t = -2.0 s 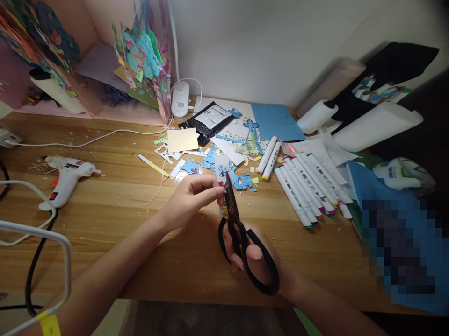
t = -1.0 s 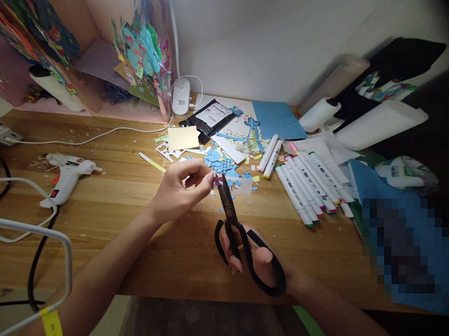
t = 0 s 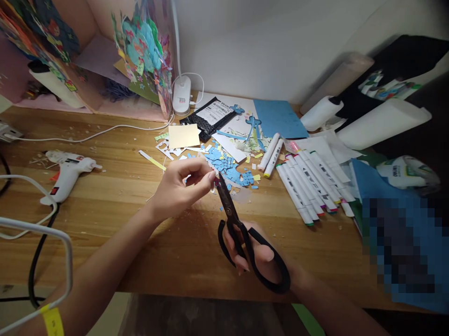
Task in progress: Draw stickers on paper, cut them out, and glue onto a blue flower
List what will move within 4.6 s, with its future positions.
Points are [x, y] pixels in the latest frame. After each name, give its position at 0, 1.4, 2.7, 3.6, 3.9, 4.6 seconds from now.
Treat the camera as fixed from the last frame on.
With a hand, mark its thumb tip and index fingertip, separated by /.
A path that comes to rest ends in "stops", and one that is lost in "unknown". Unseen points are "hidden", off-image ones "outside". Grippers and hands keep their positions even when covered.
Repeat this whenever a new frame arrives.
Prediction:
black scissors: [234, 222] [236, 223] [240, 222] [237, 225] [237, 225] [230, 230]
white paper strip with drawn stickers: [220, 187] [223, 181] [232, 171] [225, 174] [225, 175] [219, 177]
left hand: [219, 175]/[210, 190] [218, 177]/[215, 188] [232, 180]/[223, 186] [217, 165]/[208, 174] [215, 164]/[207, 173] [221, 170]/[214, 177]
right hand: [270, 253]/[233, 251] [264, 255]/[232, 248] [265, 257]/[235, 245] [259, 259]/[232, 246] [258, 259]/[233, 246] [257, 269]/[235, 254]

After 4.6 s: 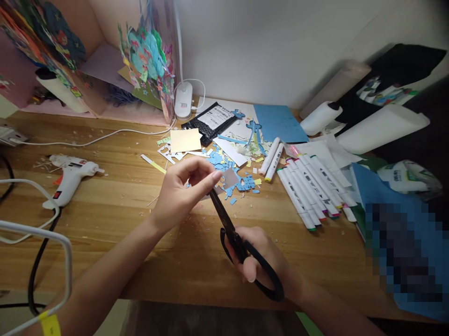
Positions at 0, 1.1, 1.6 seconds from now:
black scissors: [232, 235] [241, 224] [241, 226]
white paper strip with drawn stickers: [222, 182] [246, 188] [246, 188]
left hand: [223, 175]/[216, 182] [231, 188]/[225, 208] [228, 187]/[220, 208]
right hand: [260, 276]/[237, 259] [282, 267]/[230, 252] [278, 270]/[234, 255]

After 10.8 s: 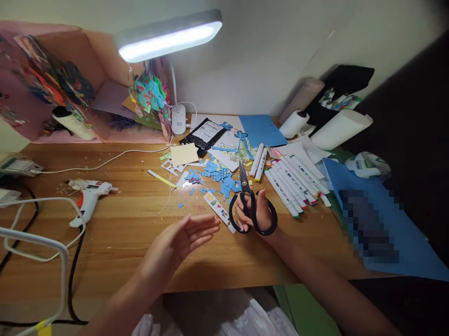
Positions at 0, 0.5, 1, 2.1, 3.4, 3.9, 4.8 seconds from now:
black scissors: [246, 191] [263, 186] [254, 188] [243, 200] [251, 193] [238, 208] [230, 217]
white paper strip with drawn stickers: [220, 212] [220, 212] [220, 212] [220, 212] [218, 208] [205, 183] [215, 188]
left hand: [192, 220]/[212, 223] [221, 197]/[227, 202] [212, 190]/[213, 189] [244, 258]/[265, 241] [215, 206]/[213, 200] [205, 187]/[202, 195] [212, 193]/[206, 206]
right hand: [265, 189]/[243, 209] [272, 184]/[255, 205] [262, 185]/[249, 206] [238, 202]/[238, 218] [244, 199]/[246, 211] [254, 208]/[237, 232] [245, 220]/[229, 242]

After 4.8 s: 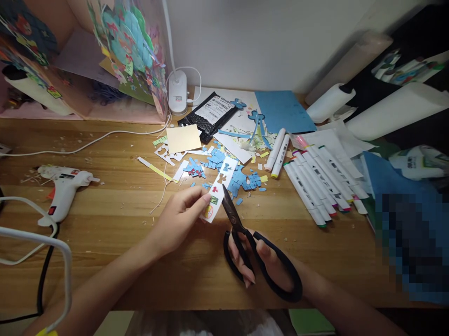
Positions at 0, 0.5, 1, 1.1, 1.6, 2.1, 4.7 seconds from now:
black scissors: [239, 229] [237, 233] [237, 239] [237, 239] [236, 242] [237, 239] [240, 242]
white paper strip with drawn stickers: [220, 188] [220, 193] [218, 196] [218, 196] [221, 197] [222, 193] [227, 195]
left hand: [215, 195]/[207, 213] [213, 198]/[204, 217] [212, 198]/[204, 219] [212, 198]/[203, 219] [208, 199]/[197, 221] [214, 203]/[203, 223] [208, 203]/[201, 219]
right hand: [262, 240]/[235, 260] [260, 253]/[237, 265] [261, 263]/[235, 266] [262, 265]/[236, 267] [265, 277]/[238, 270] [267, 274]/[238, 268] [234, 263]/[240, 271]

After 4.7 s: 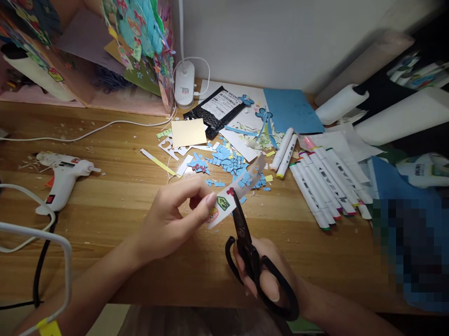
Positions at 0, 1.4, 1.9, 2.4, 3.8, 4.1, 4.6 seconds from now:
black scissors: [244, 241] [242, 252] [243, 246] hidden [243, 245] [242, 248] [232, 261]
white paper strip with drawn stickers: [234, 191] [228, 200] [233, 199] [231, 204] [228, 214] [223, 213] [205, 218]
left hand: [215, 199]/[207, 216] [238, 225]/[224, 244] [224, 215]/[207, 236] [208, 193]/[196, 213] [215, 195]/[202, 212] [214, 190]/[200, 207] [218, 190]/[201, 206]
right hand: [239, 262]/[242, 270] [276, 293]/[240, 281] [280, 293]/[241, 275] unknown

